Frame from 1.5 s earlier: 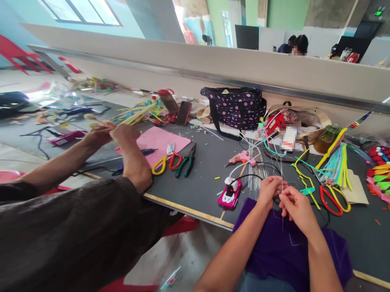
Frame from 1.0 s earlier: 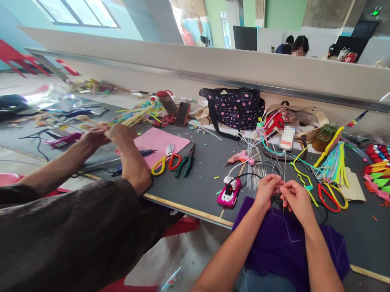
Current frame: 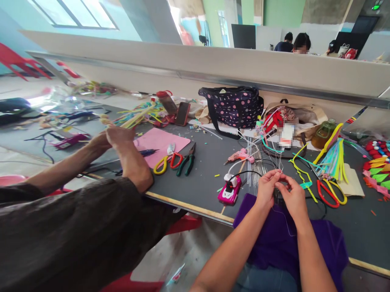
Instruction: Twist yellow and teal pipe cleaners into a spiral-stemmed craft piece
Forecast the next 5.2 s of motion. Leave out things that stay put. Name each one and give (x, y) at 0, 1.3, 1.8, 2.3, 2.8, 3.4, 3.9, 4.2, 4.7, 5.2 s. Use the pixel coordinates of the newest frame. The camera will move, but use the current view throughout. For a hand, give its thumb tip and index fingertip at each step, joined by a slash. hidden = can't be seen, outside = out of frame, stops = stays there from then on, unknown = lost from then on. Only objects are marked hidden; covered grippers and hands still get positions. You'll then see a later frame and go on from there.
thin bent silver wire: (284, 213) (285, 210) (283, 208) (276, 211) hidden hidden hidden hidden hidden hidden
thin straight wire: (280, 174) (307, 198) (370, 209) (365, 208) hidden hidden hidden hidden hidden hidden
left hand: (282, 173)/(280, 172) (274, 177)/(278, 181) (275, 188)/(278, 186) (269, 196)/(275, 195) (255, 185)/(266, 177) (260, 174)/(267, 166) (268, 170)/(268, 164) (264, 173)/(264, 165) (253, 172)/(257, 169) (258, 159)/(261, 149)
right hand: (278, 183)/(279, 177) (314, 190)/(310, 190) (380, 208)/(379, 215) (284, 201)/(283, 198) (279, 188)/(278, 182) (285, 178)/(283, 181) (280, 196)/(276, 198) (281, 188)/(278, 178) (285, 182)/(281, 180) (266, 180)/(264, 169)

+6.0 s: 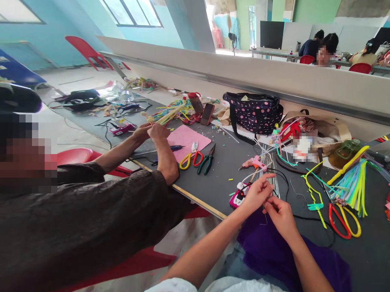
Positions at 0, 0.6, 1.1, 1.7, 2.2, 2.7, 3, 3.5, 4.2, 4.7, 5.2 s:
purple cloth: (282, 257) (282, 257) (282, 257) (282, 257) (282, 257) (282, 257) (282, 257) (282, 257) (291, 266) (297, 273) (296, 268)
pink glue gun: (254, 162) (254, 162) (257, 162) (257, 162) (258, 162) (246, 155) stops
left hand: (274, 186)/(276, 176) (274, 186)/(277, 180) (251, 160)/(254, 160) (264, 169)/(263, 170) (265, 171)/(263, 170) (250, 168)/(249, 171) (239, 170)/(244, 169) (250, 179)/(254, 173) (266, 237)/(269, 224) (266, 213)/(266, 213) (267, 241)/(266, 233)
right hand: (265, 203)/(262, 207) (269, 200)/(268, 200) (287, 184)/(288, 188) (273, 186)/(273, 187) (280, 187)/(280, 190) (283, 177)/(282, 173) (279, 176)/(278, 175) (280, 173)/(278, 172) (305, 243)/(299, 236) (332, 249)/(330, 243) (324, 268)/(324, 262)

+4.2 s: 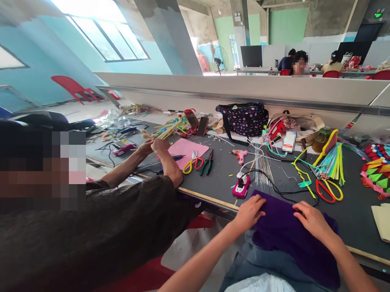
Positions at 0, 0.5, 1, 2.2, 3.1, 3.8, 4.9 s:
yellow and teal pipe cleaner craft piece: (302, 174) (302, 174) (302, 174) (302, 174) (298, 172) (299, 167) (298, 157)
purple cloth: (286, 227) (292, 231) (290, 227) (288, 221) (283, 198) stops
left hand: (264, 213)/(267, 203) (263, 195)/(263, 196) (265, 214)/(264, 210) (263, 190)/(263, 186) (287, 156)/(285, 156) (289, 158)/(288, 159) (299, 163)/(296, 163)
right hand: (296, 210)/(292, 207) (318, 210)/(318, 208) (314, 227)/(314, 223) (310, 205)/(307, 202) (303, 169)/(301, 169) (307, 162)/(308, 165) (306, 157)/(307, 159)

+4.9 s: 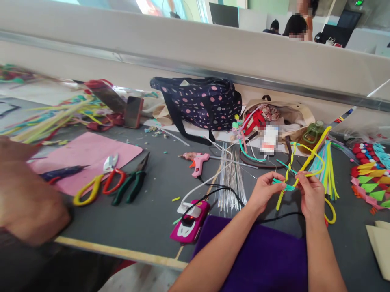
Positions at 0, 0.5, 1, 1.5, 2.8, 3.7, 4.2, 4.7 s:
right hand: (299, 174)/(299, 174) (298, 174)/(299, 175) (301, 173)/(300, 172) (323, 176)/(327, 175) (298, 175)/(297, 175) (301, 175)/(301, 174) (303, 175)/(304, 175) (307, 174)/(307, 176)

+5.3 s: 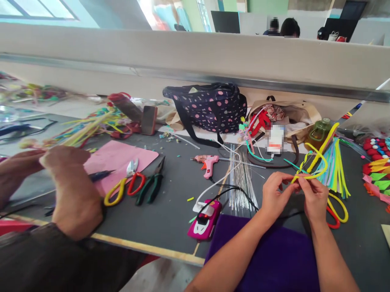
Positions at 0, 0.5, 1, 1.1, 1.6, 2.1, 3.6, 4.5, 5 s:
yellow and teal pipe cleaner craft piece: (299, 173) (297, 175) (296, 178) (296, 179) (290, 176) (292, 175) (296, 174) (287, 170) (287, 174)
left hand: (298, 185)/(296, 182) (294, 181)/(291, 184) (294, 181)/(292, 184) (293, 179)/(290, 182) (286, 173)/(283, 177) (286, 173)/(284, 178) (295, 188)/(292, 194) (283, 174)/(282, 180) (285, 172)/(284, 176)
right hand: (300, 179)/(297, 177) (296, 181)/(294, 180) (306, 177)/(306, 177) (314, 177)/(313, 178) (312, 178)/(311, 176) (300, 182)/(298, 182) (310, 178)/(309, 167) (309, 190)/(307, 191) (319, 181)/(318, 179)

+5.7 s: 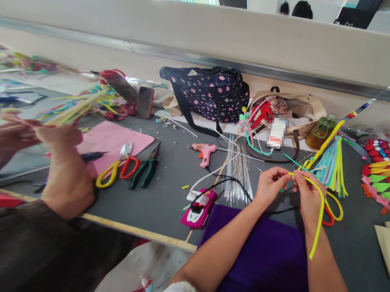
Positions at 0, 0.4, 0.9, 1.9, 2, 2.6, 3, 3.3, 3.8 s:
yellow and teal pipe cleaner craft piece: (291, 176) (291, 178) (287, 176) (295, 187) (295, 188) (295, 188) (291, 185) (292, 187) (296, 188)
left hand: (294, 176)/(290, 177) (291, 176)/(289, 179) (283, 168)/(282, 171) (289, 178)/(286, 180) (289, 179)/(287, 181) (290, 179)/(287, 181) (290, 176)/(285, 178) (292, 179)/(287, 182) (295, 181)/(290, 185)
right hand: (298, 174)/(295, 174) (297, 174)/(295, 177) (311, 173)/(312, 169) (321, 174)/(316, 171) (322, 175)/(317, 172) (320, 174)/(316, 170) (294, 179)/(290, 175) (299, 176)/(295, 178) (299, 177)/(298, 179)

